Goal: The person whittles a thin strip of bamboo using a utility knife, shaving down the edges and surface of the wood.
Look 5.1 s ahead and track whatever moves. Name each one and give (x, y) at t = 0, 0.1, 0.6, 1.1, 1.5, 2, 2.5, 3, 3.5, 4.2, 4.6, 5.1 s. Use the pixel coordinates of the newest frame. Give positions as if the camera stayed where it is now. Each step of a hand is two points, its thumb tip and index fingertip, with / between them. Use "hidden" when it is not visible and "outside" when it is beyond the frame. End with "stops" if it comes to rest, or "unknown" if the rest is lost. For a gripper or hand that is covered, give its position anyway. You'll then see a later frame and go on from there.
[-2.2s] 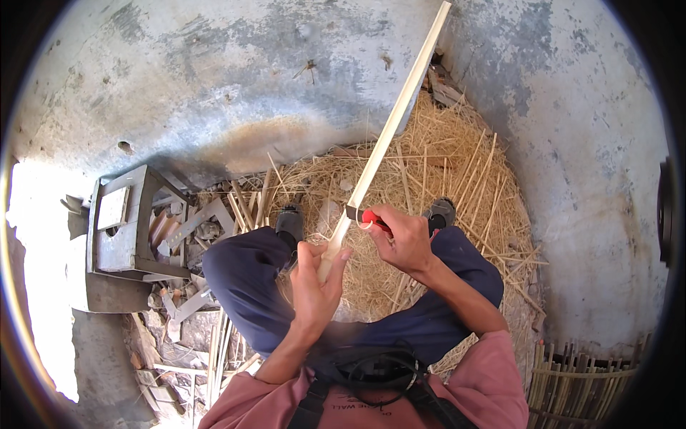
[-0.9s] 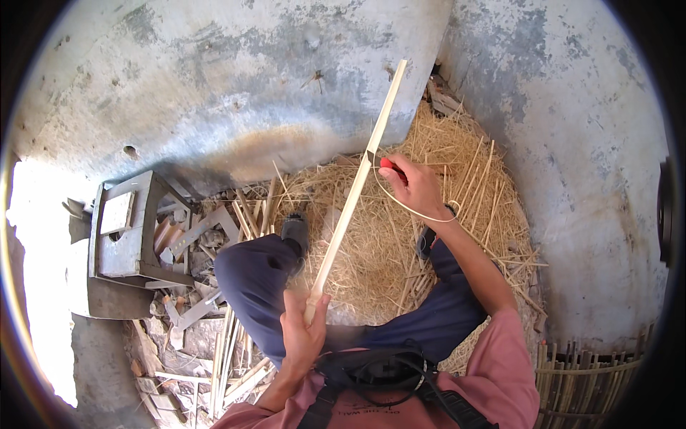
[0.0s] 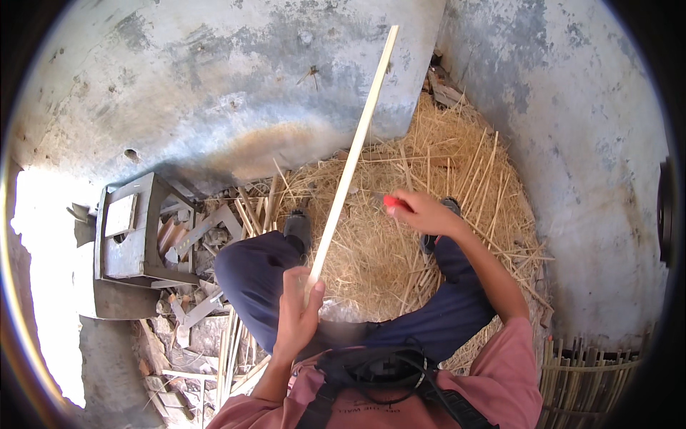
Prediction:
long thin bamboo strip: (347, 175) (354, 170) (390, 174) (390, 172) (386, 170) (374, 164) (369, 165) (368, 165) (374, 161) (368, 190) (378, 201) (343, 188)
red utility knife: (392, 202) (402, 190) (368, 262) (366, 267) (366, 266) (362, 263) (360, 257) (361, 249) (375, 228) (389, 186) (441, 112) (410, 185)
left hand: (320, 284)/(309, 277) (326, 278)/(318, 272) (372, 276)/(352, 270) (376, 280)/(361, 259) (374, 278)/(357, 261) (370, 269)/(349, 267) (365, 263)/(348, 261) (364, 257)/(354, 256) (363, 266)/(344, 268) (345, 288)/(329, 293) (335, 308)/(325, 313) (305, 283)/(310, 315)
right hand: (390, 213)/(394, 207) (397, 201)/(398, 197) (364, 274)/(365, 260) (363, 277)/(363, 265) (362, 276)/(361, 264) (359, 274)/(362, 260) (357, 269)/(359, 253) (358, 260)/(362, 244) (370, 237)/(374, 224) (385, 195)/(389, 189) (433, 118)/(432, 119) (402, 193)/(409, 191)

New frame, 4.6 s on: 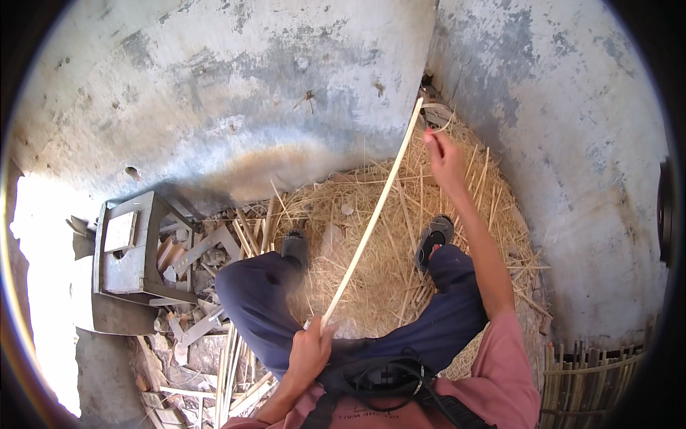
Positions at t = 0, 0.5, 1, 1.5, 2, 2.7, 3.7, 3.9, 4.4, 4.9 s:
long thin bamboo strip: (372, 221) (338, 209) (363, 218) (392, 220) (391, 219) (384, 206) (375, 186) (376, 184) (371, 180) (373, 177)
red utility knife: (430, 133) (402, 204) (437, 180) (446, 173) (448, 173) (445, 181) (359, 270) (360, 270) (358, 267) (357, 263)
left hand: (333, 323)/(323, 328) (304, 299)/(309, 330) (322, 293)/(325, 326) (343, 285)/(354, 309) (352, 288)/(353, 298) (357, 288)/(348, 276) (357, 277)/(328, 265) (359, 277)/(330, 265) (361, 275)/(336, 265) (362, 271)/(348, 265)
right hand: (422, 140)/(422, 140) (395, 212)/(402, 210) (431, 161)/(409, 160) (425, 160)/(422, 157) (429, 159)/(423, 151) (438, 161)/(427, 157) (356, 281)/(359, 269) (356, 281)/(358, 268) (356, 276)/(357, 264) (357, 271)/(358, 259)

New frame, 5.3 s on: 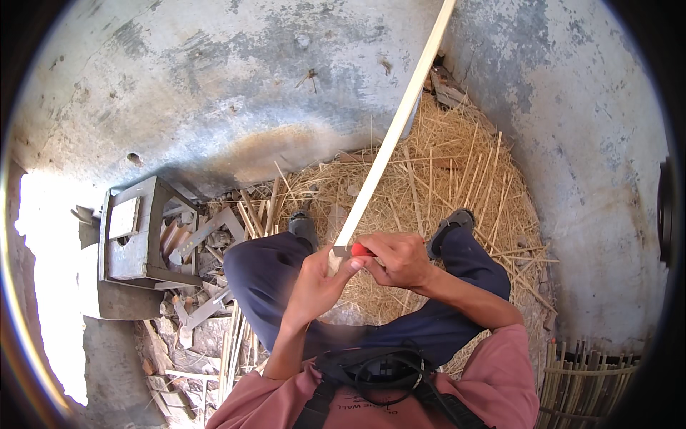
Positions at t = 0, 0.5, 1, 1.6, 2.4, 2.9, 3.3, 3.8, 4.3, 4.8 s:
long thin bamboo strip: (382, 160) (382, 157) (388, 160) (384, 176) (379, 202) (349, 205) (359, 188) (369, 161) (375, 168) (369, 166)
red utility knife: (359, 250) (362, 246) (382, 220) (394, 203) (422, 155) (470, 126) (378, 242) (389, 210) (352, 265) (349, 266)
left hand: (362, 258)/(359, 255) (363, 257)/(366, 255) (364, 267)/(350, 278) (357, 279)/(342, 294) (345, 304)/(331, 320) (327, 308)/(320, 319) (324, 292)/(321, 293) (344, 277)/(327, 272) (358, 279)/(335, 271) (354, 274)/(328, 276)
right hand: (359, 257)/(360, 246) (361, 252)/(363, 241) (373, 229)/(381, 216) (387, 209)/(394, 198) (413, 161)/(419, 155) (466, 129)/(462, 133) (377, 250)/(381, 241) (382, 217)/(383, 210) (350, 273)/(351, 262) (348, 274)/(347, 260)

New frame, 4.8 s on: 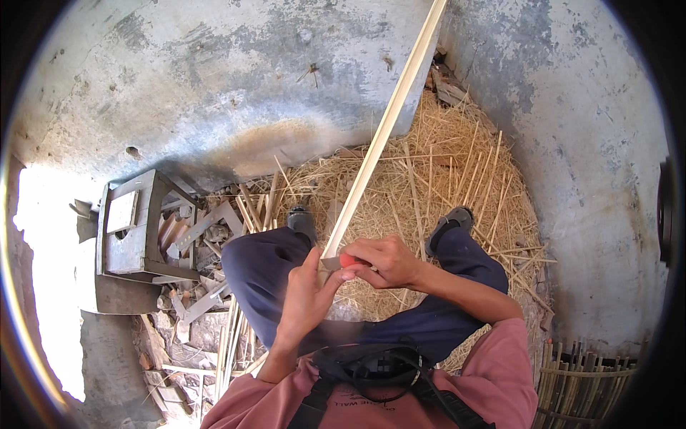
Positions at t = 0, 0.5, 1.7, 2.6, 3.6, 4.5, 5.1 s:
long thin bamboo strip: (371, 161) (364, 157) (367, 151) (378, 163) (389, 205) (363, 157) (404, 181)
red utility knife: (348, 261) (349, 257) (357, 239) (385, 203) (465, 114) (430, 174) (433, 182)
left hand: (354, 269)/(328, 270) (353, 264)/(340, 258) (352, 257)/(346, 258) (348, 279)/(343, 281) (340, 314)/(332, 321) (327, 264)/(324, 282) (356, 267)/(347, 269)
right hand: (348, 269)/(347, 255) (346, 268)/(346, 252) (353, 248)/(356, 232) (378, 210)/(382, 200) (459, 117)/(450, 117) (414, 165)/(407, 161) (405, 181)/(396, 168)

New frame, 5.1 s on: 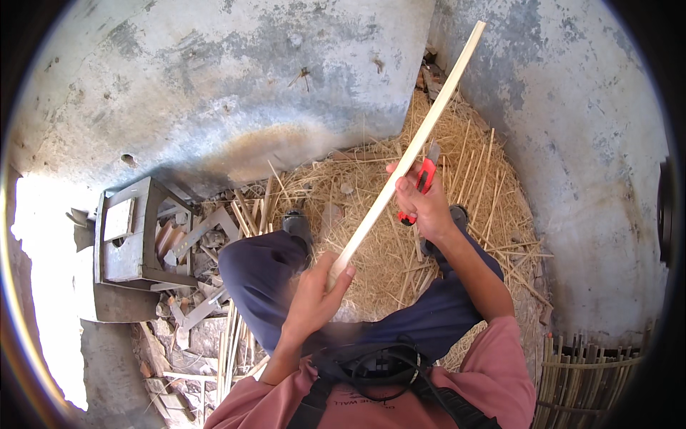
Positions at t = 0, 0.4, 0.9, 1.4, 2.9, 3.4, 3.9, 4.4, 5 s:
long thin bamboo strip: (394, 180) (364, 164) (355, 160) (353, 157) (345, 156) (340, 154) (340, 154) (362, 169) (365, 186)
red utility knife: (423, 180) (397, 197) (345, 255) (344, 254) (343, 244) (342, 239) (342, 237) (381, 181) (402, 149)
left hand: (350, 268)/(342, 270) (336, 260)/(327, 248) (347, 268)/(320, 247) (346, 265)/(317, 246) (342, 250)/(315, 249) (341, 246)/(313, 249) (330, 248)/(314, 249) (325, 262)/(321, 270) (324, 278)/(319, 285)
right hand: (396, 181)/(387, 168) (389, 204)/(380, 194) (344, 272)/(339, 248) (344, 269)/(337, 246) (346, 256)/(339, 232) (344, 251)/(337, 226) (348, 247)/(337, 223) (378, 190)/(377, 169) (396, 156)/(398, 140)

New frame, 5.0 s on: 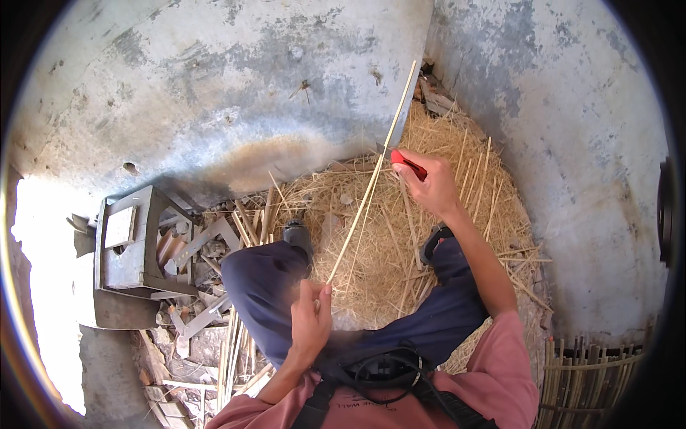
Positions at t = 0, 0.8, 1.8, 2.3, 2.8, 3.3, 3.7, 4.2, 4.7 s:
long thin bamboo strip: (366, 196) (334, 182) (369, 167) (375, 170) (368, 167) (364, 164) (361, 164) (380, 168) (376, 188)
red utility knife: (401, 160) (413, 153) (371, 243) (357, 262) (355, 256) (353, 249) (353, 245) (391, 191) (405, 166)
left hand: (327, 286)/(321, 292) (315, 277)/(303, 276) (357, 270)/(332, 269) (359, 272)/(337, 270) (355, 263)/(331, 269) (352, 257)/(332, 271) (347, 256)/(334, 265) (342, 274)/(334, 292) (337, 291)/(330, 303)
right hand: (396, 167)/(398, 151) (406, 158)/(403, 149) (370, 249)/(368, 243) (353, 271)/(353, 259) (350, 266)/(350, 252) (346, 260)/(351, 247) (350, 253)/(353, 239) (381, 199)/(387, 190) (397, 172)/(402, 166)

